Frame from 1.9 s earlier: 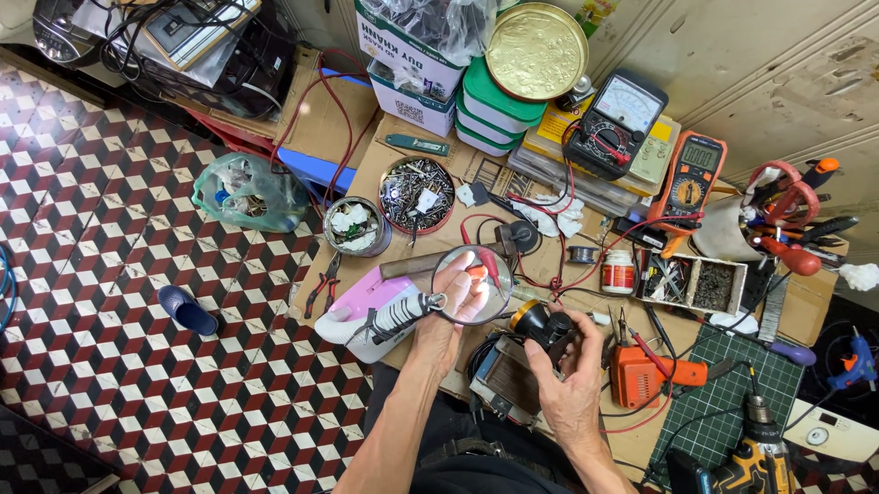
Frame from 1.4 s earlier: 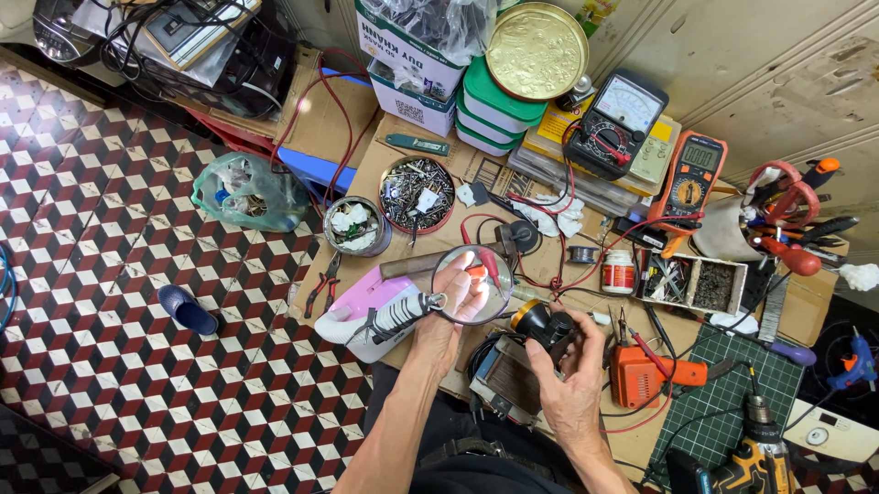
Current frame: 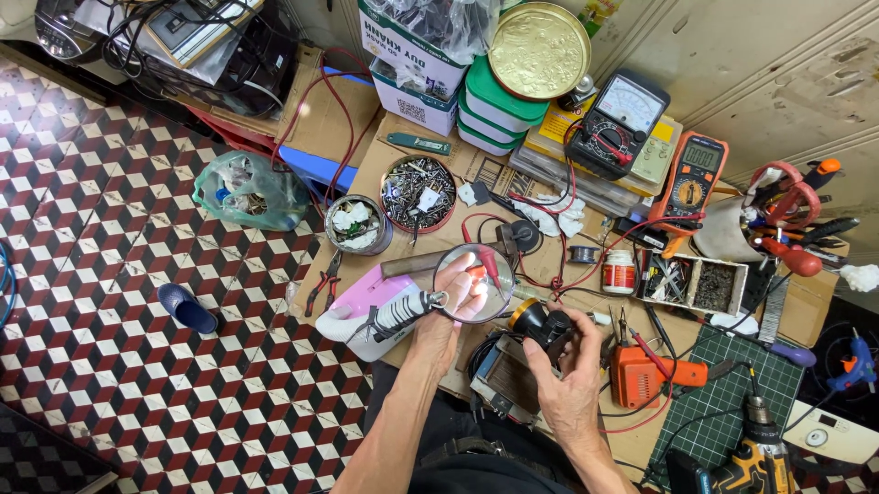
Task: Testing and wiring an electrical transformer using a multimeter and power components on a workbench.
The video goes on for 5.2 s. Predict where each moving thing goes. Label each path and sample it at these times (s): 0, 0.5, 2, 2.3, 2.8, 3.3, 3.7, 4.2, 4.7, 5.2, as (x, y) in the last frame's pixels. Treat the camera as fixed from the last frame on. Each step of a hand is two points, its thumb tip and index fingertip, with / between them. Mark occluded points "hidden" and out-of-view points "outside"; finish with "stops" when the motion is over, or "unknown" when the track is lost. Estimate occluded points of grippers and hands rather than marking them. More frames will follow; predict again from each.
black headlamp with yellow rim: (543, 325) (539, 320) (537, 316) (544, 308) (535, 282) (513, 259) (506, 249) (514, 259) (520, 259) (525, 267)
small red component: (477, 273) (476, 274) (472, 271) (473, 270) (468, 268) (464, 262) stops
left hand: (464, 279)/(468, 262) (462, 280)/(467, 264) (458, 277)/(463, 259) (460, 276)/(465, 259) (455, 271)/(461, 254) (452, 266)/(457, 249) stops
right hand: (529, 345)/(563, 311) (528, 346)/(563, 312) (526, 341)/(558, 305) (526, 340)/(558, 306) (522, 333)/(553, 298) (517, 327)/(549, 291) stops

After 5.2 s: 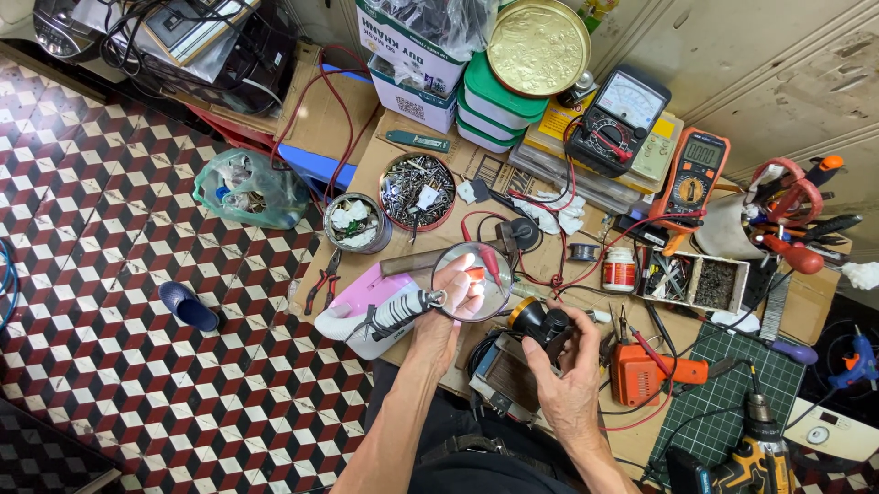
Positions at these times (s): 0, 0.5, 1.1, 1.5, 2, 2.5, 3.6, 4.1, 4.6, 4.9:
black headlamp with yellow rim: (543, 324) (541, 324) (635, 328) (870, 369) (752, 282) (678, 172) stops
small red component: (475, 274) (473, 273) (466, 278) (478, 286) (496, 298) (518, 311) hidden (601, 40) outside outside
left hand: (461, 278)/(467, 262) (460, 279)/(465, 263) (443, 283)/(443, 267) (438, 287)/(441, 277) (478, 310)/(481, 303) (501, 310)/(507, 302) unknown
right hand: (528, 345)/(561, 309) (526, 345)/(559, 310) (569, 338)/(606, 310) (788, 353)/(808, 352) (704, 283)/(739, 272) (652, 312)/(652, 298) (613, 116)/(599, 122) (596, 62)/(580, 73) (611, 110)/(598, 127) (667, 176)/(632, 202)

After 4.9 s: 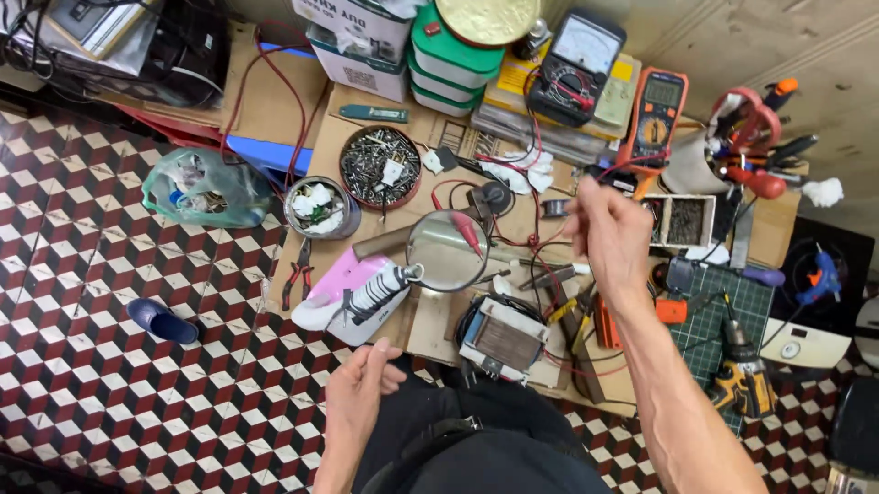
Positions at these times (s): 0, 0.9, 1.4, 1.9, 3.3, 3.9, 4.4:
left hand: (380, 348)/(396, 353) (437, 311)/(439, 311) (438, 293)/(443, 293) (437, 300)/(440, 299) (437, 293)/(449, 298) (444, 297)/(448, 300) (434, 297)/(439, 298)
right hand: (585, 185)/(566, 212) (473, 348)/(467, 346) (469, 349)/(463, 348) (474, 343)/(468, 341) (461, 353)/(455, 355) stops

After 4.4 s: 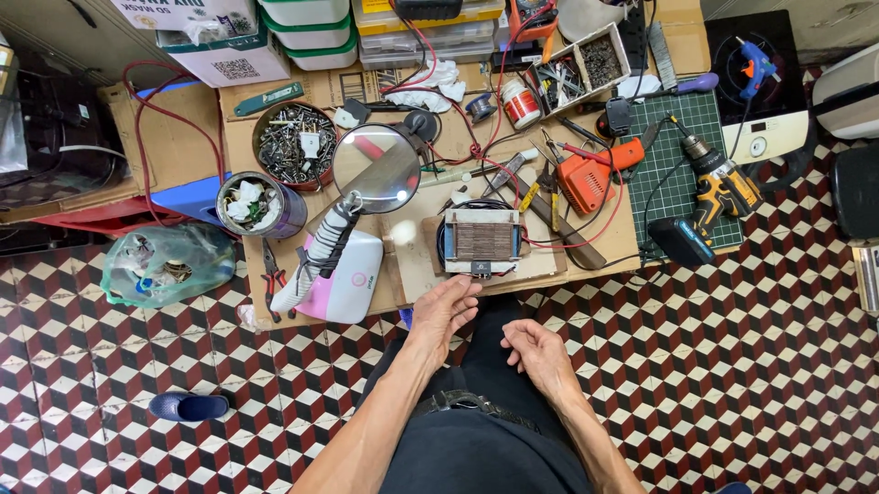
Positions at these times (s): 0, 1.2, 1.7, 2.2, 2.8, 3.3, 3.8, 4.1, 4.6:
metal transformer with wires: (482, 240) (482, 240) (486, 272) (470, 248) (462, 235) stops
left hand: (466, 282)/(471, 280) (457, 284)/(461, 282) (456, 313)/(452, 235) (454, 288)/(439, 216) (459, 273)/(436, 209) (462, 270)/(439, 208) (471, 270)/(443, 207) stops
right hand: (508, 331)/(502, 334) (508, 327)/(501, 330) (516, 277)/(517, 269) (496, 241)/(498, 231) (495, 226)/(493, 227) (497, 224)/(496, 226) (502, 224)/(499, 226) stops

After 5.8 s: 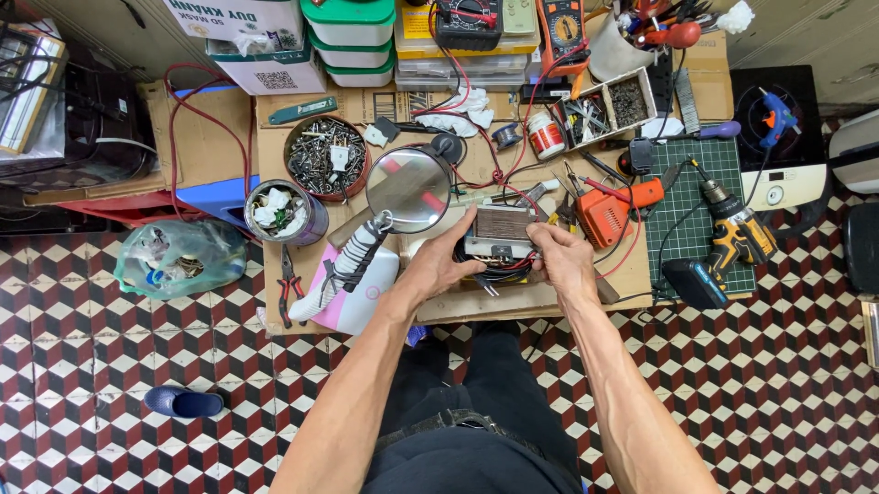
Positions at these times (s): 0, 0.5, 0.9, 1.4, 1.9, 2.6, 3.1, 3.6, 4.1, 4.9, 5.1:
metal transformer with wires: (501, 229) (501, 229) (498, 230) (493, 229) (485, 219) (472, 220) (469, 221) (481, 228) (487, 231) (492, 230) (494, 231)
left hand: (485, 270)/(472, 204) (480, 269)/(473, 204) (481, 269)/(471, 206) (478, 268)/(467, 207) (479, 251)/(455, 204) (469, 250)/(440, 209) (468, 252)/(437, 209) (481, 267)/(450, 209) (482, 270)/(442, 204) (487, 256)/(448, 209) (482, 256)/(451, 210)
right hand: (532, 228)/(528, 228) (532, 228)/(528, 227) (528, 228)/(525, 228) (523, 227)/(519, 226) (513, 210)/(509, 215) (500, 205)/(499, 214) (496, 206)/(494, 215) (510, 227)/(505, 220) (514, 238)/(512, 220) (520, 236)/(518, 218) (522, 237)/(520, 219)

